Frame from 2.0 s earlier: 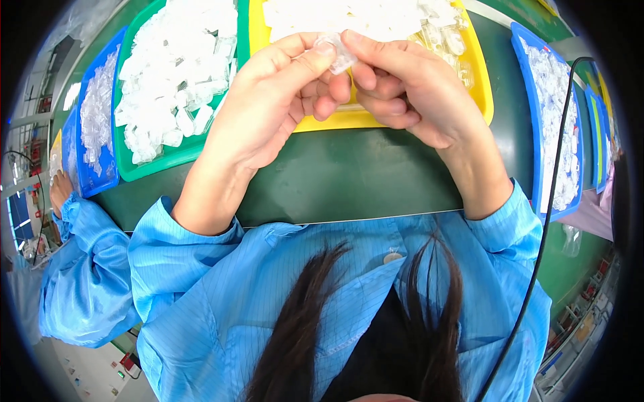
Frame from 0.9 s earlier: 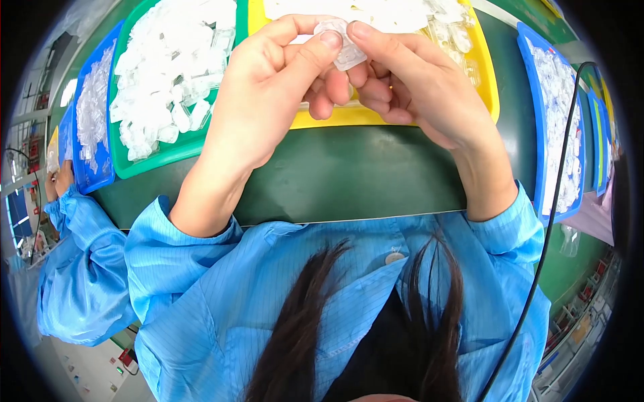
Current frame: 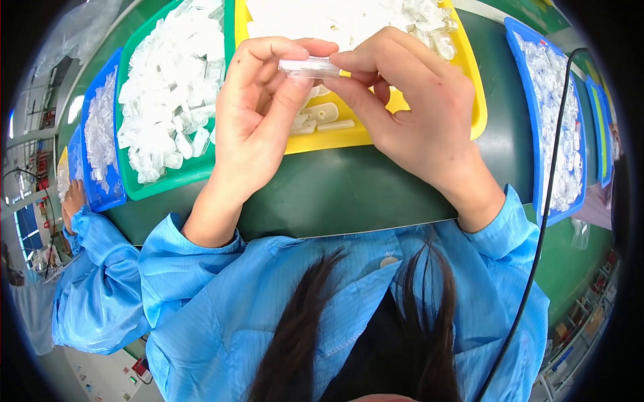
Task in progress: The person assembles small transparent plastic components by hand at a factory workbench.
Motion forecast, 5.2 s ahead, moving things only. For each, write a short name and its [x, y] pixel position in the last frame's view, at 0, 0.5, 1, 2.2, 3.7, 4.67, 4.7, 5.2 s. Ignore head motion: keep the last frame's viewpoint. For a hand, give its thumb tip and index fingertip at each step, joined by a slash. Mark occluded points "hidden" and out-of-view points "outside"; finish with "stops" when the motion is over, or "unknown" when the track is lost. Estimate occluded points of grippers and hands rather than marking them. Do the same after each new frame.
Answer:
clear plastic hook assembly: [309, 67] [297, 61] hidden hidden hidden hidden hidden hidden
translucent oval plastic base: hidden hidden hidden [331, 45] [335, 64] [330, 62] stops
clear plastic hook piece: hidden hidden hidden [364, 51] [344, 63] [336, 56] [335, 56] [333, 69]
left hand: [304, 69]/[302, 42] [288, 74]/[288, 35] [120, 93]/[112, 74] [332, 65]/[335, 41] [329, 84]/[332, 55] [332, 92]/[319, 59] [335, 93]/[321, 60] [334, 86]/[332, 66]
right hand: [336, 82]/[343, 64] [320, 89]/[335, 80] [453, 48]/[451, 31] [383, 61]/[377, 48] [355, 68]/[358, 60] [344, 70]/[351, 61] [344, 70]/[350, 60] [344, 79]/[343, 58]

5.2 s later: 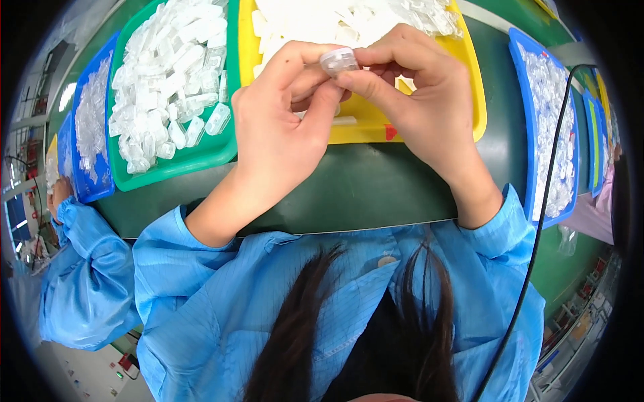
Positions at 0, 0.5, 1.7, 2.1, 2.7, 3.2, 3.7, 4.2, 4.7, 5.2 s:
translucent oval plastic base: hidden hidden hidden hidden hidden hidden hidden hidden [343, 57] [320, 41]
clear oblong plastic piece: hidden hidden hidden hidden hidden hidden hidden hidden [445, 58] [351, 26]
left hand: [339, 81]/[339, 60] [333, 77]/[336, 55] [324, 76]/[344, 51] [318, 63]/[339, 47] [322, 34]/[352, 52] [276, 28]/[277, 3] [275, 88]/[282, 75] [413, 71]/[427, 63] [361, 65]/[375, 46] [327, 52]/[332, 29]
right hand: [351, 74]/[352, 54] [357, 78]/[368, 58] [348, 77]/[366, 56] [349, 79]/[376, 71] [346, 56]/[379, 108] [379, 26]/[383, 44] [446, 90]/[450, 77] [464, 75]/[462, 56] [449, 68]/[449, 71] [359, 46]/[364, 22]

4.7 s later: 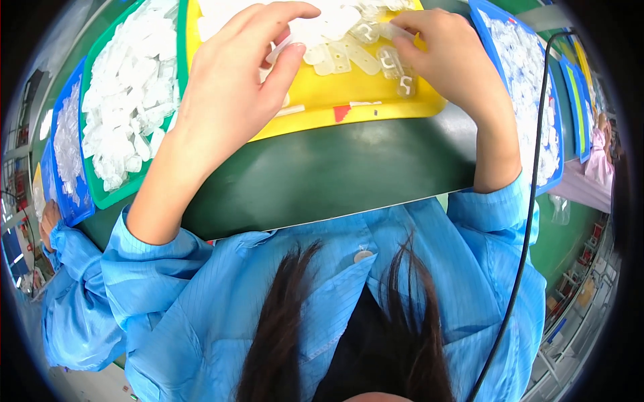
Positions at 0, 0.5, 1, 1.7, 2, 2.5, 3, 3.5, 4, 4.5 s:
translucent oval plastic base: [280, 48] [255, 37] [246, 36] [151, 78] [151, 83] [180, 58] [210, 39] [238, 23] [273, 7] [279, 19]
clear oblong plastic piece: [394, 32] [284, 16] [282, 25] [160, 45] [144, 66] hidden hidden hidden hidden hidden
clear plastic hook piece: hidden hidden hidden hidden hidden hidden hidden [391, 60] [292, 11] [285, 17]
left hand: [300, 53]/[311, 31] [262, 46]/[266, 23] [262, 42]/[260, 16] [153, 69]/[170, 61] [144, 76]/[171, 63] [181, 88]/[172, 67] [118, 36]/[118, 33] [239, 29]/[243, 12] [283, 16]/outside [273, 37]/[278, 9]
right hand: [400, 41]/[402, 45] [294, 34]/[298, 9] [287, 36]/[290, 11] [160, 73]/[173, 42] [157, 82]/[150, 62] [122, 29]/[132, 9] [417, 31]/[415, 22] [390, 67]/[402, 54] [313, 15]/[318, 10] [299, 23]/[298, 20]

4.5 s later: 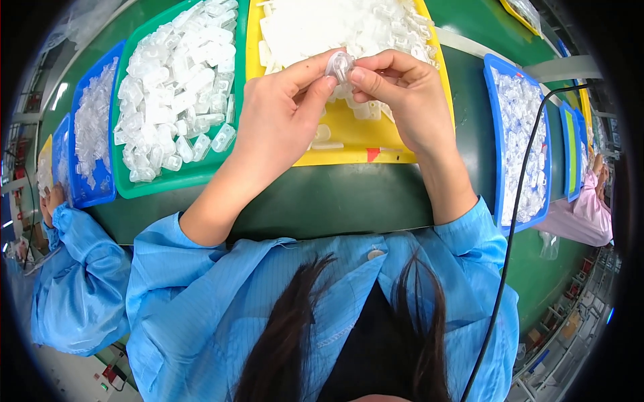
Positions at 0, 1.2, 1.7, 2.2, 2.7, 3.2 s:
translucent oval plastic base: [337, 66] [334, 76] [345, 71] [335, 77] [325, 87] [320, 102]
clear plastic hook piece: [343, 67] [340, 77] [348, 73] [337, 81] [327, 91] [323, 105]
left hand: [330, 82]/[337, 57] [330, 98]/[333, 77] [338, 94]/[342, 61] [351, 96]/[352, 74] [335, 96]/[333, 79] [318, 111]/[317, 83]
right hand: [354, 76]/[351, 71] [344, 83]/[348, 82] [350, 82]/[353, 71] [356, 92]/[360, 77] [348, 103]/[360, 86] [341, 115]/[354, 85]

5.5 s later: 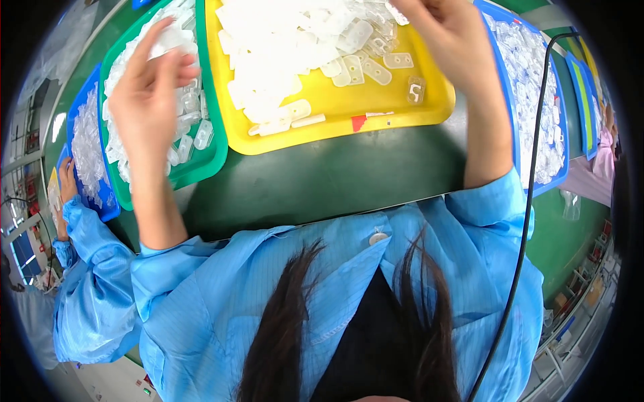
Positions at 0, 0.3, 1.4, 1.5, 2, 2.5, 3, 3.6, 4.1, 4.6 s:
translucent oval plastic base: [175, 42] [250, 52] hidden hidden hidden hidden hidden hidden hidden hidden
clear plastic hook piece: [177, 44] [252, 54] hidden hidden hidden hidden hidden hidden hidden hidden
translucent oval plastic base: hidden hidden hidden hidden [373, 52] [266, 33] [284, 38] [286, 50] stops
clear plastic hook piece: [416, 90] [416, 90] [416, 90] [416, 90] [399, 77] [287, 25] [290, 36] [290, 49] stops
left hand: [189, 52]/[186, 22] [230, 60]/[251, 37] [351, 69]/[360, 61] [364, 64]/[372, 58] [354, 70]/[370, 51] [266, 46]/[263, 24] [274, 59]/[278, 29] [278, 67]/[289, 31] [285, 66]/[290, 32] [287, 71]/[290, 40]
right hand: [383, 4]/[388, 14] [324, 23]/[336, 50] [425, 61]/[419, 55] [424, 79]/[416, 71] [412, 80]/[405, 64] [292, 41]/[292, 27] [304, 44]/[305, 38] [304, 56]/[308, 52] stops

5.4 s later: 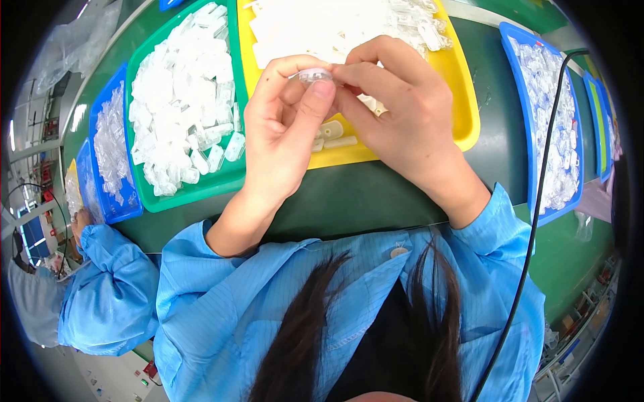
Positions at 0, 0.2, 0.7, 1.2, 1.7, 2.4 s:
translucent oval plastic base: [315, 73] [311, 75] [304, 73] [301, 86] [313, 94] [314, 85]
clear plastic hook piece: [317, 78] [316, 79] [306, 78] [303, 90] [315, 97] [314, 90]
left hand: [326, 89]/[328, 63] [317, 91]/[328, 68] [278, 81]/[306, 64] [284, 101]/[303, 68] [321, 106]/[314, 77] [310, 93]/[322, 74]
right hand: [342, 89]/[349, 81] [341, 88]/[340, 74] [336, 86]/[327, 64] [333, 95]/[331, 67] [343, 99]/[342, 70] [342, 98]/[341, 69]

